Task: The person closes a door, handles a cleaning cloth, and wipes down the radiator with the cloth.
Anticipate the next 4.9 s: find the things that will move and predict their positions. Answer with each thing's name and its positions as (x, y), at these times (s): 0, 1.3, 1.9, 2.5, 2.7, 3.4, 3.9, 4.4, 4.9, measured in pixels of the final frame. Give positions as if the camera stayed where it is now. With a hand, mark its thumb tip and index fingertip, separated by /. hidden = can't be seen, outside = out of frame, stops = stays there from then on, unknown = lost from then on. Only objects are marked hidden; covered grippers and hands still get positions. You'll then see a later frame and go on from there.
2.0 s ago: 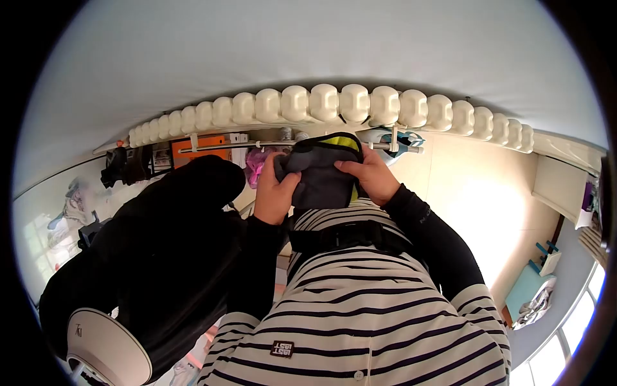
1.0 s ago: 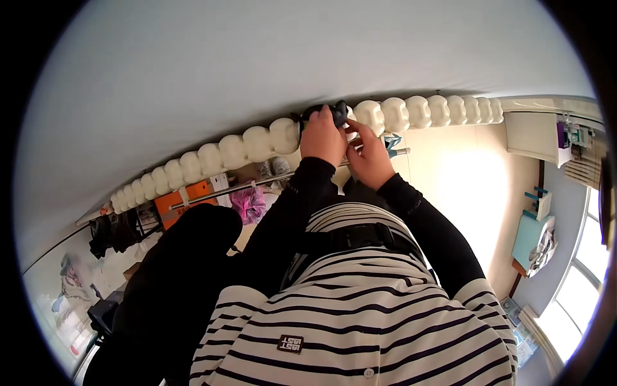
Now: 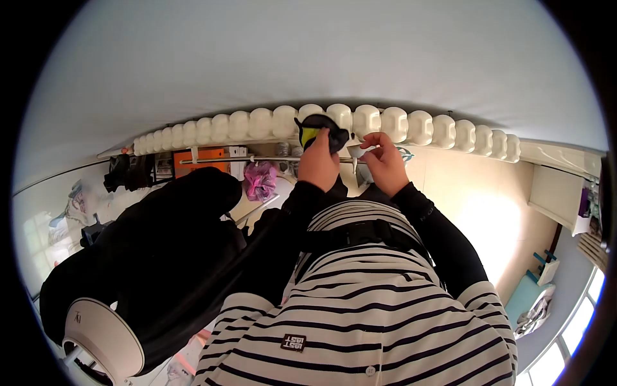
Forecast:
dark grey and yellow cleaning cloth: (322, 131) (353, 116) (340, 124) (388, 140) (365, 131) (396, 133) (394, 153) (416, 125) (417, 131)
left hand: (332, 152)/(325, 130) (366, 126)/(356, 105) (344, 128)/(329, 111) (382, 146)/(382, 128) (363, 130)/(352, 114) (398, 145)/(391, 126) (390, 163)/(383, 148) (419, 139)/(415, 120) (424, 145)/(416, 134)
right hand: (368, 155)/(367, 139) (391, 162)/(388, 155) (416, 166)/(412, 157) (408, 171)/(404, 164) (412, 172)/(408, 165) (423, 172)/(419, 165) (419, 173)/(415, 168) (429, 177)/(425, 170) (439, 184)/(436, 177)

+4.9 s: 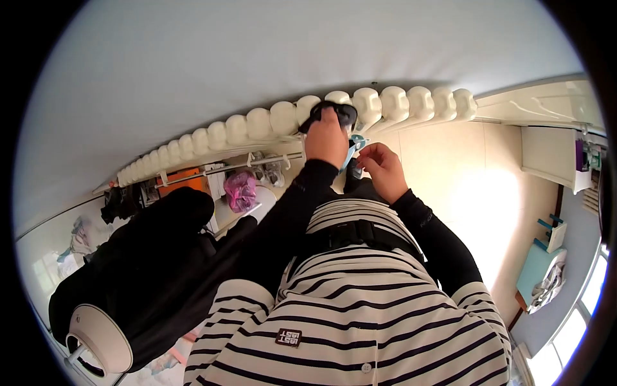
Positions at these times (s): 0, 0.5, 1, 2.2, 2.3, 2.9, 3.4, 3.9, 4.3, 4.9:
dark grey and yellow cleaning cloth: (330, 113) (329, 113) (330, 143) (363, 97) (360, 102) (388, 100) (389, 103) (383, 89) (386, 88) (392, 117)
left hand: (341, 125)/(330, 116) (341, 122)/(331, 113) (329, 151)/(321, 141) (368, 108)/(352, 96) (368, 111)/(353, 100) (394, 114)/(379, 93) (393, 114)/(381, 96) (394, 108)/(390, 84) (393, 100)/(386, 83) (399, 131)/(389, 115)
right hand: (365, 161)/(361, 155) (364, 179)/(361, 172) (367, 191)/(366, 186) (423, 141)/(417, 136) (422, 141)/(416, 136) (428, 145)/(424, 141) (424, 164)/(421, 159) (427, 152)/(422, 146) (448, 147)/(444, 142) (457, 145)/(452, 140)

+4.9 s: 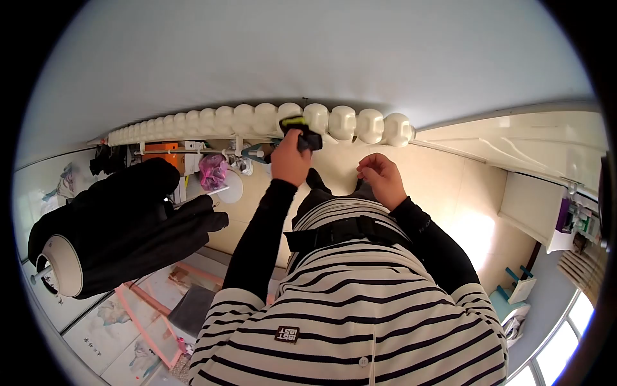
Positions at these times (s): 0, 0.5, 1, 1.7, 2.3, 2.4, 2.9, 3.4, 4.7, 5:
dark grey and yellow cleaning cloth: (302, 133) (311, 126) (297, 146) (328, 167) (306, 120) (306, 121) (298, 114) (303, 112) stops
left hand: (306, 147)/(300, 132) (328, 143)/(321, 126) (302, 158)/(289, 140) (319, 165)/(307, 154) (320, 141)/(317, 119) (318, 140)/(318, 119) (306, 121)/(300, 109) (317, 117)/(305, 112) (316, 140)/(309, 113) (320, 138)/(311, 115)
right hand: (365, 170)/(362, 164) (369, 174)/(365, 169) (361, 172)/(357, 167) (374, 170)/(371, 165) (378, 165)/(375, 161) (382, 167)/(379, 163) (387, 173)/(383, 167) (392, 172)/(389, 167) (323, 138)/(315, 103) (327, 131)/(316, 104)

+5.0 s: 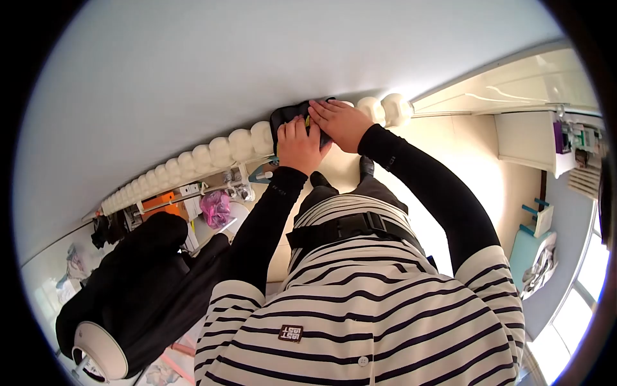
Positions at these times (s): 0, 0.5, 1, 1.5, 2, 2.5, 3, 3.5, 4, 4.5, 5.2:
dark grey and yellow cleaning cloth: (304, 122) (301, 122) (342, 113) (341, 118) (373, 114) (381, 117) (382, 120) (387, 136) (390, 108) (381, 115) (384, 118)
left hand: (327, 140)/(312, 120) (300, 138)/(294, 123) (362, 125)/(362, 103) (365, 125)/(361, 117) (371, 122)/(367, 108) (396, 133)/(393, 108) (392, 135)/(392, 114) (401, 149)/(395, 136) (416, 117)/(417, 103) (409, 127)/(413, 128) (412, 144)/(415, 130)
right hand: (332, 131)/(313, 107) (314, 158)/(308, 130) (389, 178)/(391, 164) (393, 169)/(393, 156) (416, 157)/(413, 148) (429, 146)/(426, 138) (433, 145)/(430, 137) (430, 149)/(427, 143) (434, 149)/(432, 145) (431, 146)/(428, 143) (438, 148)/(435, 143)

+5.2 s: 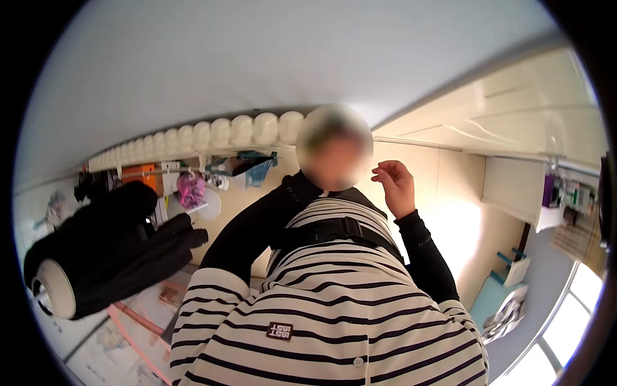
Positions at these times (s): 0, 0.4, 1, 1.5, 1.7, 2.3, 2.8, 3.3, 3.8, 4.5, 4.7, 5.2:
dark grey and yellow cleaning cloth: (331, 133) (345, 118) (318, 157) (283, 172) (275, 180) (231, 212) (211, 247) (210, 244) (207, 229) (207, 233) (205, 231) (177, 216)
left hand: (355, 164)/(361, 150) (359, 146)/(368, 125) (318, 164)/(320, 149) (225, 175)/(255, 152) (233, 192)/(240, 171) (193, 235)/(201, 223) (181, 260)/(186, 243) (186, 270)/(184, 239) (171, 233)/(177, 223) (178, 239)/(177, 236) (173, 237)/(171, 235) (151, 221)/(152, 215)
right hand: (381, 172)/(379, 167) (402, 176)/(400, 172) (389, 168)/(387, 164) (294, 161)/(279, 154) (265, 182)/(257, 168) (195, 228)/(197, 217) (192, 262)/(191, 246) (190, 247)/(193, 230) (195, 232)/(205, 210) (199, 219)/(193, 214) (205, 214)/(200, 205) (213, 178)/(221, 174)

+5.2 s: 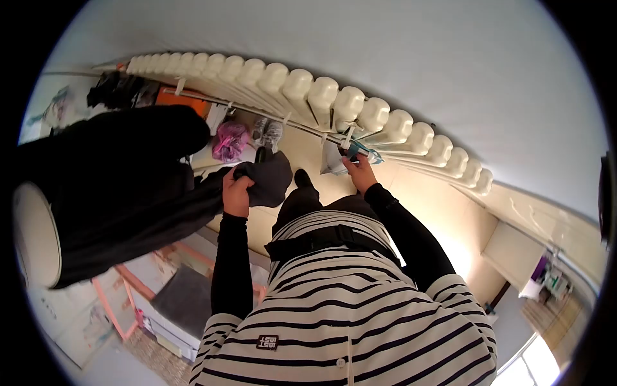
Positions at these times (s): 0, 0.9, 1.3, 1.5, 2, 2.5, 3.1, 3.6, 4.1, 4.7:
dark grey and yellow cleaning cloth: (265, 179) (310, 127) (308, 128) (306, 129) stops
white tote bag with blue handles: (347, 154) (384, 177) (394, 190) (395, 189) (398, 195) (416, 206) (389, 203) (384, 190) (389, 201) (387, 198)
left hand: (249, 179)/(252, 171) (307, 121)/(306, 113) (319, 125)/(315, 119) (318, 131)/(315, 120) (412, 198)/(406, 203) (439, 215)/(437, 219) (439, 234)/(432, 239) (427, 224)/(422, 226) (401, 202)/(399, 205) (403, 241)/(405, 211)
right hand: (343, 159)/(346, 156) (389, 186)/(382, 188) (399, 198)/(398, 192) (400, 204)/(399, 196) (398, 226)/(402, 215) (408, 229)/(396, 229) (443, 222)/(425, 230) (410, 250)/(403, 253) (445, 245)/(442, 243) (416, 255)/(403, 223)

